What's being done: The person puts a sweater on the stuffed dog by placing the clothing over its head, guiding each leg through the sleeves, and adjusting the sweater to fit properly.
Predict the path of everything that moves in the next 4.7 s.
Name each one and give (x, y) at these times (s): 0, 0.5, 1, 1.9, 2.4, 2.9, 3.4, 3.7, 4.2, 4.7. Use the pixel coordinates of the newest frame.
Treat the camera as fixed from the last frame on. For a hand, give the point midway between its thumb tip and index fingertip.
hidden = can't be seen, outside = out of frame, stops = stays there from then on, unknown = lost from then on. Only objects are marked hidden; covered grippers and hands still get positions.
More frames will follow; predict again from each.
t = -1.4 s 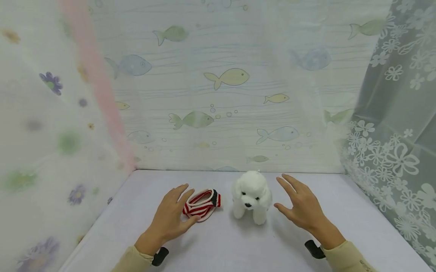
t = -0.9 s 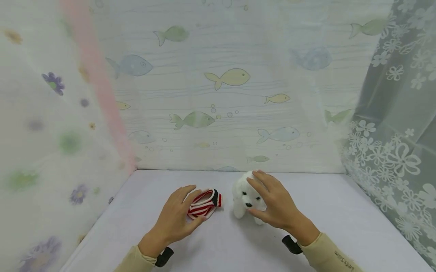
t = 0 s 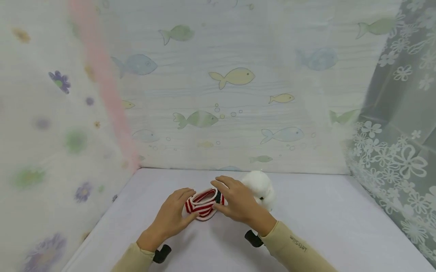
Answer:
red and white striped sweater: (204, 204) (202, 206) (204, 207) (201, 211) (201, 198) (221, 178) (248, 172) (256, 179) (256, 184) (256, 187)
left hand: (195, 203) (196, 204) (199, 204) (194, 207) (194, 192) (213, 173) (238, 166) (247, 172) (246, 179) (247, 192)
right hand: (210, 194) (205, 199) (206, 203) (205, 206) (205, 194) (226, 170) (252, 166) (260, 173) (263, 183) (261, 195)

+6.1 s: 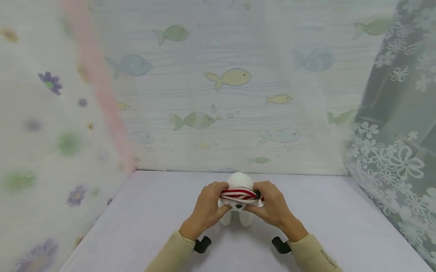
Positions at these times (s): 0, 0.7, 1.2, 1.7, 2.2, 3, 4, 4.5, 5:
red and white striped sweater: (240, 195) (239, 196) (239, 200) (238, 206) (240, 209) (240, 210) (244, 205) (245, 200) (241, 191)
left hand: (229, 196) (229, 198) (234, 201) (233, 208) (231, 205) (231, 192) (231, 188) (234, 196) (227, 193)
right hand: (245, 200) (244, 198) (239, 202) (243, 208) (244, 204) (245, 194) (249, 186) (253, 186) (248, 192)

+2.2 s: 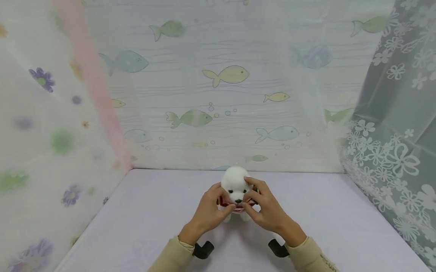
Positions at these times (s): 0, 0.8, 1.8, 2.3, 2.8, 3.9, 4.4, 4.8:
red and white striped sweater: (238, 208) (238, 209) (242, 203) (243, 199) (239, 190) (236, 189) (238, 193) (237, 199)
left hand: (229, 203) (229, 190) (229, 187) (232, 194) (225, 191) (226, 191) (232, 197) (232, 196)
right hand: (242, 203) (243, 192) (247, 184) (251, 184) (246, 190) (233, 204) (235, 202) (238, 207)

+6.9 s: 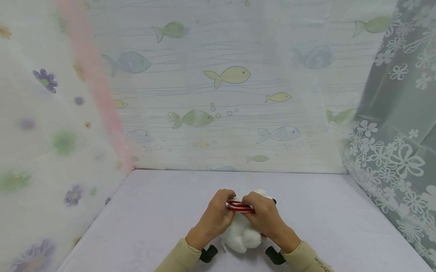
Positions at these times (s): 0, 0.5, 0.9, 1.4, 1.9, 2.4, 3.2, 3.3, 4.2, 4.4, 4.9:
red and white striped sweater: (240, 206) (245, 215) (246, 218) (245, 218) (244, 215) (241, 211) (234, 202) (234, 201) (239, 202) stops
white stuffed dog: (243, 223) (242, 223) (243, 223) (242, 222) (243, 217) (239, 215) (234, 209) (236, 208) (243, 211) stops
left hand: (232, 201) (232, 199) (235, 205) (234, 203) (237, 202) (232, 197) (223, 192) (224, 194) (236, 200) stops
right hand: (239, 206) (242, 198) (239, 204) (240, 201) (242, 201) (236, 199) (241, 206) (244, 201) (244, 195) (244, 193) (240, 202)

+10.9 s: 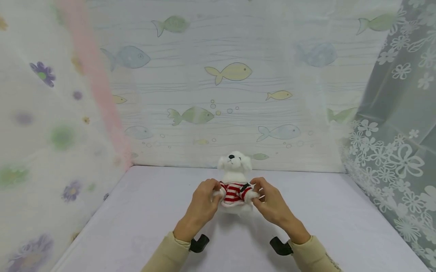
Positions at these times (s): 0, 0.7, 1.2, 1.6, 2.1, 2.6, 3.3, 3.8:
red and white striped sweater: (234, 193) (238, 211) (238, 209) (237, 203) (236, 200) (235, 199) (227, 196) (225, 198)
white stuffed dog: (234, 185) (237, 192) (237, 194) (238, 190) (234, 186) (233, 186) (229, 187) (229, 190)
left hand: (220, 192) (226, 202) (227, 196) (227, 203) (226, 217) (225, 216) (227, 196) (221, 198)
right hand: (249, 192) (243, 200) (245, 194) (243, 203) (244, 215) (245, 214) (236, 197) (235, 191)

